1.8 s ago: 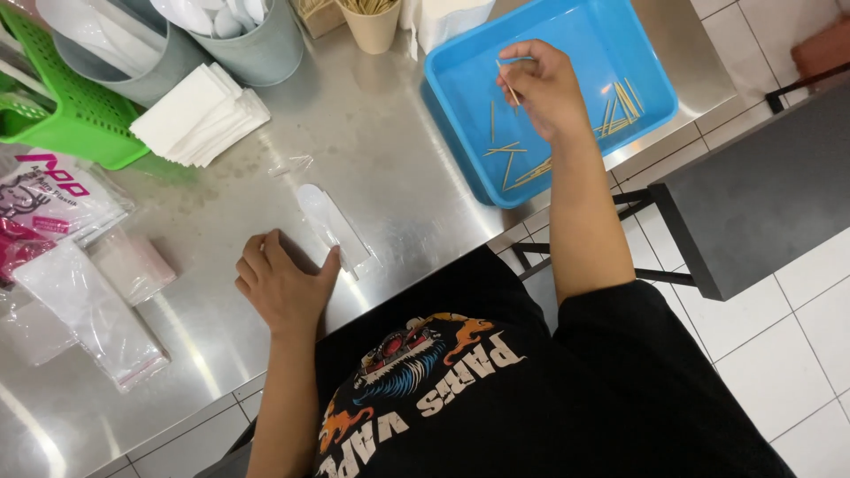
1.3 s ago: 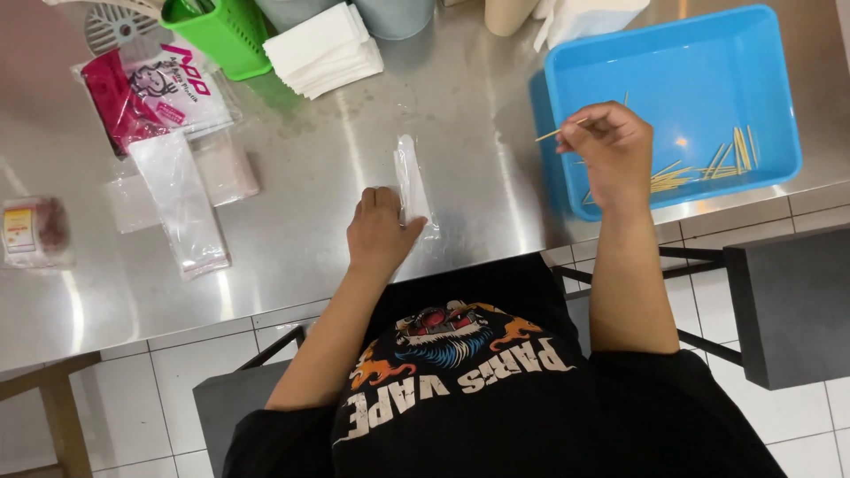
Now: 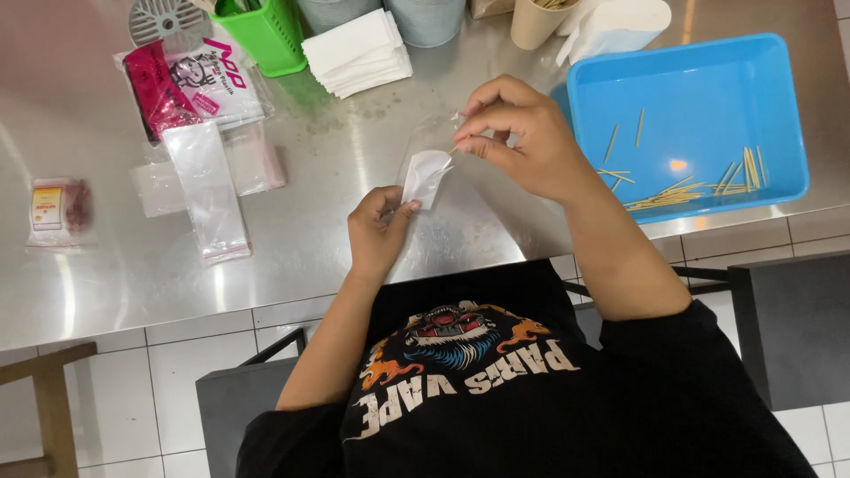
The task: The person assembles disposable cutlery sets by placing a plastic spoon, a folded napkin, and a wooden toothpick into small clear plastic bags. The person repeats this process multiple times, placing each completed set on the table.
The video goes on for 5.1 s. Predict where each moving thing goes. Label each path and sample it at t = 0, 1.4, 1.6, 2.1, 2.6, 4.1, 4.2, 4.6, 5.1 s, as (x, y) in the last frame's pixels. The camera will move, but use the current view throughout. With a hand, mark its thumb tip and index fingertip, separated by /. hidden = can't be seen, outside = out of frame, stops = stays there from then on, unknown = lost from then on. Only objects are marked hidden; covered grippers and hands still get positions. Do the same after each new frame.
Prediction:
clear bag with white spoon and napkin: (425, 175) (412, 129) (401, 126) (364, 117) (402, 126) (412, 164) (411, 162) (410, 158) (381, 16)
wooden toothpick: (454, 151) (428, 140) (417, 142) (386, 123) hidden hidden hidden hidden hidden
left hand: (415, 203)/(407, 197) (412, 179)/(398, 167) (407, 167)/(400, 160) (386, 148)/(380, 145) (402, 148)/(402, 144) (410, 184)/(401, 167) (409, 184)/(401, 167) (408, 182)/(396, 163) (365, 52)/(353, 27)
right hand: (459, 143)/(455, 142) (434, 76)/(442, 98) (417, 81)/(391, 71) (413, 138)/(407, 139) (419, 146)/(417, 132) (429, 184)/(424, 167) (431, 185)/(427, 171) (427, 181)/(424, 166) (388, 14)/(399, 0)

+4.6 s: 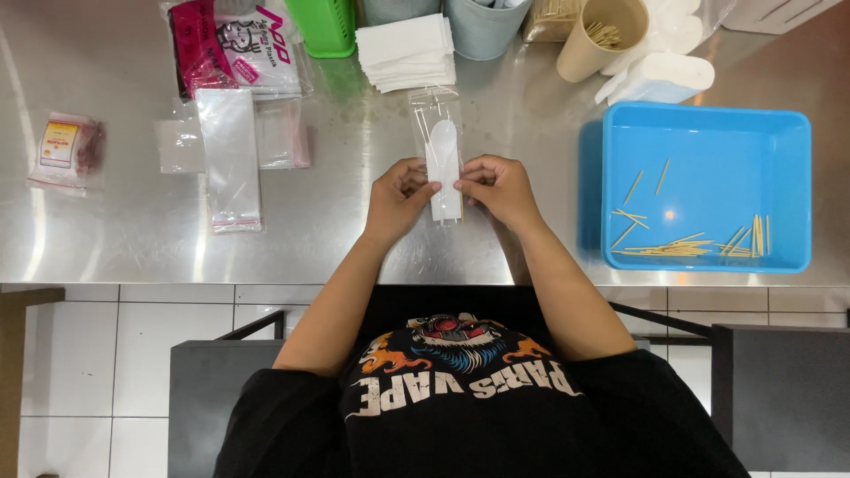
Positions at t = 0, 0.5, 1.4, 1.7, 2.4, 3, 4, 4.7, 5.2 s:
clear bag with white spoon and napkin: (442, 162) (448, 19) outside outside outside outside stops
small clear plastic bag: hidden hidden hidden hidden hidden hidden hidden (272, 137) (242, 132)
left hand: (439, 185)/(430, 165) (430, 51)/(423, 24) (442, 8)/outside (443, 20)/outside (427, 20)/outside (412, 146)/(406, 130) (401, 224)/(392, 204) (282, 157)/(269, 134) (246, 138)/(251, 137)
right hand: (457, 188)/(458, 173) (460, 18)/(474, 8) outside outside outside (507, 120)/(511, 114) (498, 224)/(506, 209) (303, 113)/(304, 118) (272, 120)/(271, 117)

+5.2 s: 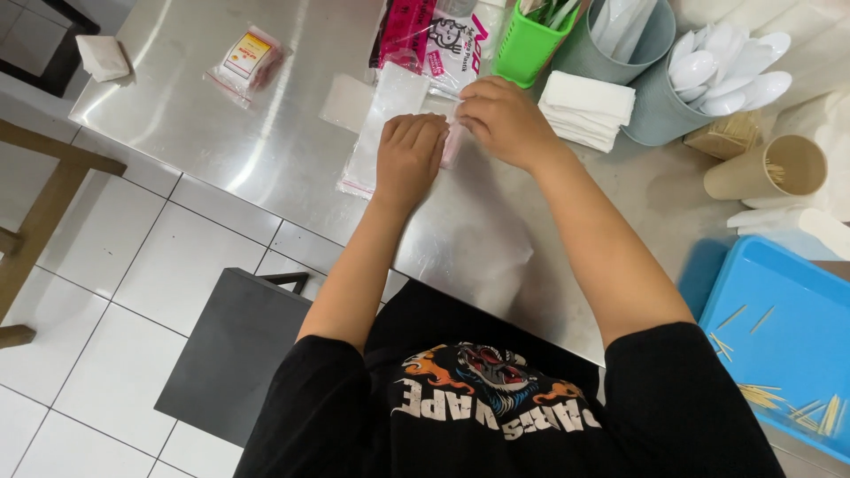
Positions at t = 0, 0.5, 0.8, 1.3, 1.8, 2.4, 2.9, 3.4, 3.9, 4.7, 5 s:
small clear plastic bag: (432, 119) (559, 177) (616, 219) (701, 205) (642, 260) (571, 277) (566, 272) (564, 263) (554, 258) (563, 260) (600, 259)
white plastic spoon: hidden hidden hidden hidden hidden hidden hidden (768, 96) (770, 94) outside (845, 205)
left hand: (440, 128)/(443, 128) (538, 205)/(538, 180) (581, 247)/(580, 228) (613, 224)/(627, 220) (628, 253)/(647, 199) (577, 249)/(600, 228) (570, 237)/(591, 212) (575, 230)/(585, 198) (574, 231)/(585, 201) (593, 234)/(598, 205) (653, 237)/(674, 207)
right hand: (459, 120)/(458, 116) (575, 126)/(574, 142) (661, 150)/(652, 167) (684, 207)/(772, 156) (660, 245)/(679, 189) (596, 235)/(612, 204) (616, 229)/(642, 195) (748, 106)/(756, 123) (796, 96)/(798, 111) outside outside

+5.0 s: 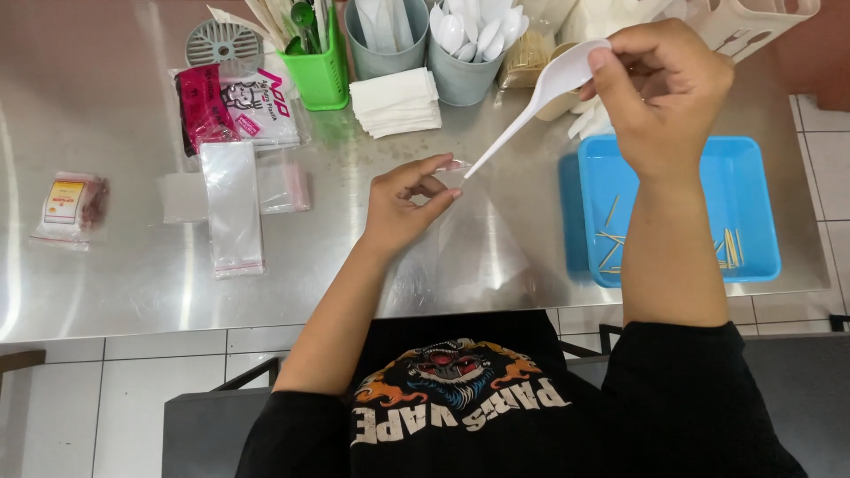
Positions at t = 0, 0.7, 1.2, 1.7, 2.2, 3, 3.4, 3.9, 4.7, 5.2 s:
small clear plastic bag: (425, 232) (445, 245) (455, 239) (465, 218) (493, 181) (494, 182) (492, 187) (452, 229) (448, 237) (448, 237)
white plastic spoon: (538, 104) (539, 130) (508, 169) (481, 197) (489, 179) (488, 181) (489, 193) (450, 229) stops
left hand: (457, 192)/(453, 161) (484, 216)/(485, 172) (490, 220)/(488, 162) (489, 213)/(451, 116) (471, 221)/(479, 209) (476, 223)/(479, 204) (478, 224)/(482, 210) (445, 243)/(432, 208) (437, 240)/(429, 224) (372, 124)/(369, 112)
right hand: (594, 48)/(601, 52) (600, 73)/(603, 86) (545, 116)/(551, 124) (497, 147)/(503, 159) (513, 132)/(519, 142) (500, 138)/(510, 140) (496, 140)/(503, 146) (447, 185)/(453, 185) (497, 207)/(497, 206) (456, 136)/(457, 137)

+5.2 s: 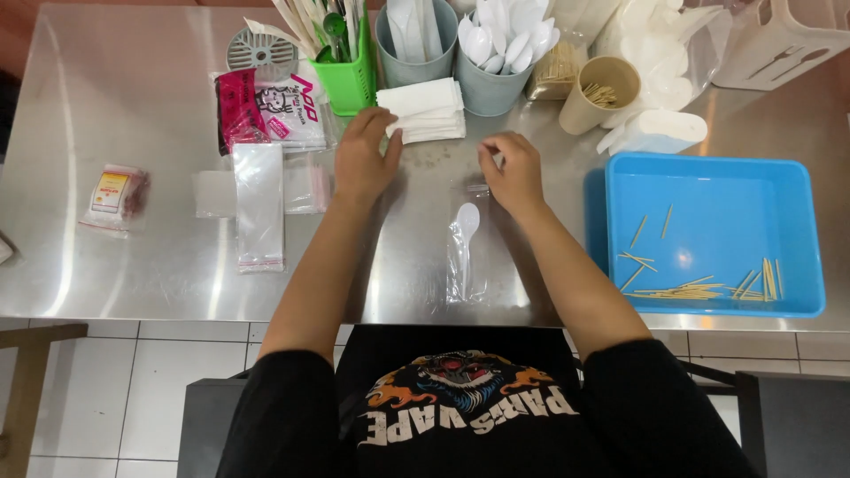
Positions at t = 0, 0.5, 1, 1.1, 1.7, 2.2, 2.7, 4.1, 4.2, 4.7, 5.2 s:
small clear plastic bag: (466, 247) (466, 247) (466, 247) (466, 247) (466, 247) (466, 247) (466, 247) (465, 229) (465, 229) (462, 225) (473, 232)
white plastic spoon: (466, 244) (466, 244) (466, 244) (466, 244) (466, 244) (466, 244) (466, 244) (465, 226) (463, 229) (459, 229) (468, 237)
folded white napkin: (418, 98) (418, 98) (421, 95) (421, 95) (418, 96) (415, 92) (429, 132) (549, 194) (550, 194) (571, 185) (548, 205)
left hand: (397, 132)/(394, 119) (402, 114)/(393, 92) (402, 114)/(392, 94) (401, 114)/(392, 95) (402, 114)/(391, 100) (404, 103)/(394, 85) (417, 130)/(419, 125) (457, 271)/(447, 247) (456, 275)/(443, 242) (442, 264)/(428, 230) (443, 267)/(434, 229)
right hand: (480, 146)/(481, 147) (435, 101)/(450, 88) (441, 96)/(452, 84) (439, 93)/(449, 84) (436, 97)/(445, 86) (434, 92)/(432, 91) (448, 146)/(474, 92) (557, 199)/(561, 196) (557, 199)/(562, 196) (584, 184)/(588, 180) (565, 195)/(556, 195)

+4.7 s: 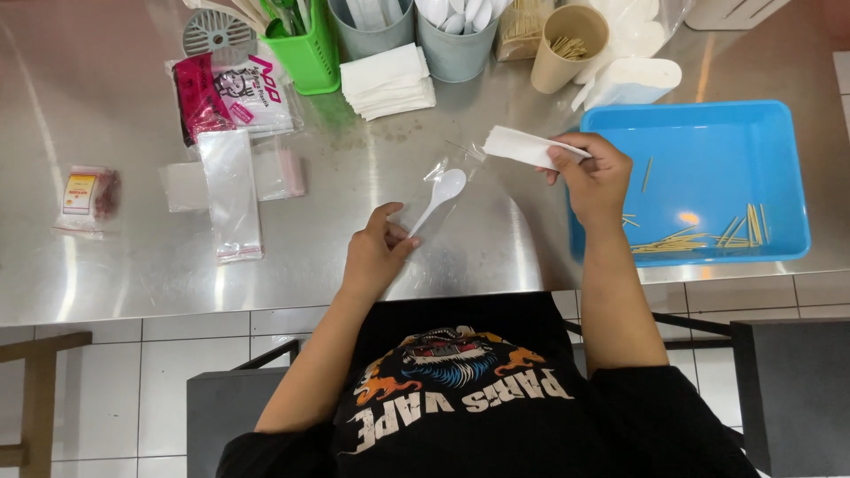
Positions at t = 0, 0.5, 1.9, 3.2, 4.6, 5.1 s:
small clear plastic bag: (436, 202) (446, 208) (475, 187) (483, 205) (484, 204) (477, 197)
white plastic spoon: (433, 206) (442, 213) (471, 196) (475, 213) (477, 204) (475, 201)
folded white napkin: (531, 149) (502, 171) (484, 174) (474, 207) (474, 215) (472, 205)
left hand: (415, 242)/(399, 209) (415, 245)/(403, 208) (416, 229)/(423, 231) (443, 251)/(440, 248) (439, 244)/(434, 245) (448, 232)/(452, 206)
right hand: (549, 147)/(553, 143) (527, 160)/(517, 161) (518, 157)/(514, 155) (514, 187)/(514, 196) (523, 176)/(517, 183) (490, 165)/(481, 172)

